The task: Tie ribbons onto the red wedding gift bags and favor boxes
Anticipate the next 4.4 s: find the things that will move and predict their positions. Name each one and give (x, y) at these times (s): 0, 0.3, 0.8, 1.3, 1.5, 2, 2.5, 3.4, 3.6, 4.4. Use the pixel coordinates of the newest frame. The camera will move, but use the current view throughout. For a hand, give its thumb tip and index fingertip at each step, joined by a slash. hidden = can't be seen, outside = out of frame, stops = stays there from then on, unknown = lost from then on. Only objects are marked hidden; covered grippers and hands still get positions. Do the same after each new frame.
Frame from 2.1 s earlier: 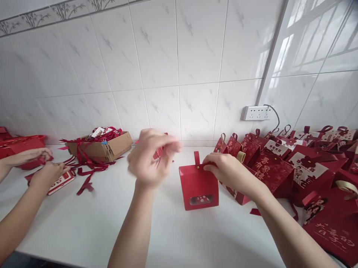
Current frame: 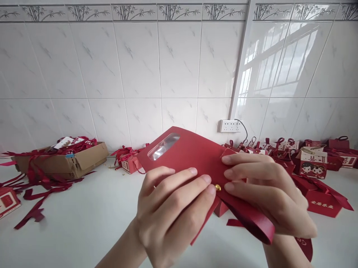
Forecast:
red triangular gift bag with window and ribbon loop: (189, 164) (190, 166) (193, 209) (184, 210) (186, 216) (189, 219) (187, 220) (196, 220) (197, 220) (201, 220)
left hand: (199, 195)/(213, 196) (199, 191)/(210, 185) (188, 166)/(192, 179) (185, 166)/(189, 177) (184, 165)/(185, 179) (185, 164)/(188, 180) (187, 165)/(187, 180) (192, 181)/(197, 180) (192, 180)/(195, 182) (188, 182)/(189, 188)
right hand: (238, 185)/(222, 193) (229, 181)/(220, 185) (202, 172)/(200, 166) (200, 178)/(195, 179) (198, 180)/(190, 181) (195, 179)/(190, 174) (204, 178)/(189, 180) (203, 180)/(201, 187) (205, 180)/(202, 187) (199, 181)/(197, 188)

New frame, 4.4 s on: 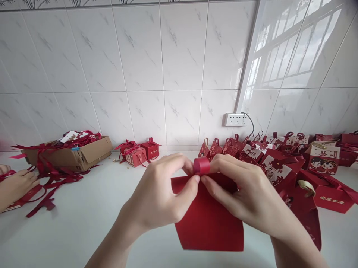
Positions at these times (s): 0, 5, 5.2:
red favor box with satin bow and cord handles: (135, 156) (151, 147) (163, 132)
left hand: (195, 175)/(196, 181) (158, 155)/(136, 147) (174, 146)/(143, 131)
right hand: (207, 174)/(205, 181) (173, 210)/(172, 196) (160, 157)/(177, 132)

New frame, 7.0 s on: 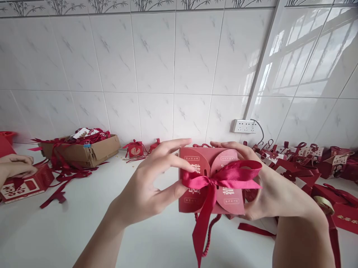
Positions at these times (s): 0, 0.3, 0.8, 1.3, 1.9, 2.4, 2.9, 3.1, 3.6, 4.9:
red favor box with satin bow and cord handles: (211, 181) (209, 182) (211, 186) (211, 180) (208, 183) (209, 186) (207, 185) (207, 185) (206, 185) (187, 192)
left hand: (184, 180)/(193, 175) (181, 194)/(192, 196) (188, 205)/(187, 206) (188, 180)/(185, 176) (181, 175)/(184, 193) (178, 171)/(181, 182) (175, 181)/(194, 195) (188, 187)/(194, 187) (182, 178)/(196, 189) (184, 187)/(178, 177)
right hand: (226, 203)/(216, 145) (227, 204)/(212, 149) (226, 208)/(210, 152) (231, 201)/(212, 154) (226, 209)/(212, 152) (229, 212)/(213, 150) (229, 208)/(213, 148) (229, 209)/(213, 149) (228, 209)/(212, 150) (198, 201)/(195, 180)

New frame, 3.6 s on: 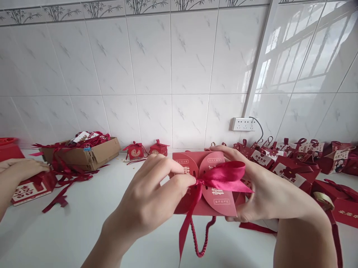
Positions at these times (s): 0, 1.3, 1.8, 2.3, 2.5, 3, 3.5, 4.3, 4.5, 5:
red favor box with satin bow and cord handles: (203, 184) (187, 191) (188, 190) (189, 192) (189, 189) (192, 196) (182, 187) stops
left hand: (179, 178)/(192, 188) (184, 187)/(178, 177) (192, 194)/(177, 171) (194, 194)/(179, 177) (194, 195)/(177, 175) (195, 198)/(181, 181) (187, 189)/(171, 179) (187, 193)/(173, 180) stops
right hand: (226, 207)/(208, 150) (198, 200)/(195, 180) (195, 193)/(199, 188) (199, 207)/(212, 214) (194, 217)/(203, 227) (192, 226)/(200, 238) (175, 222)/(185, 238) (180, 226)/(184, 236) (177, 231)/(183, 244) (180, 233)/(191, 243)

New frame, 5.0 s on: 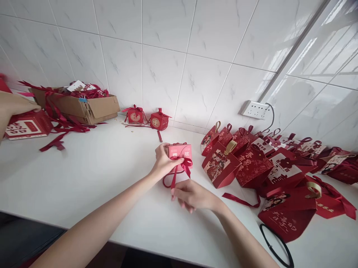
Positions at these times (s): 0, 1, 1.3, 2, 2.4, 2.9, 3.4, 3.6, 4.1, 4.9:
red favor box with satin bow and cord handles: (179, 156) (185, 159) stops
left hand: (182, 160)/(170, 146) (183, 160)/(174, 147) (180, 160)/(176, 150) (177, 155)/(175, 156) (178, 157)/(176, 155) (175, 154)/(175, 156) (181, 154)/(179, 155) (183, 155)/(180, 155) (180, 153)/(178, 153) (177, 152)/(175, 151)
right hand: (169, 190)/(177, 198) (195, 157)/(194, 163) unknown

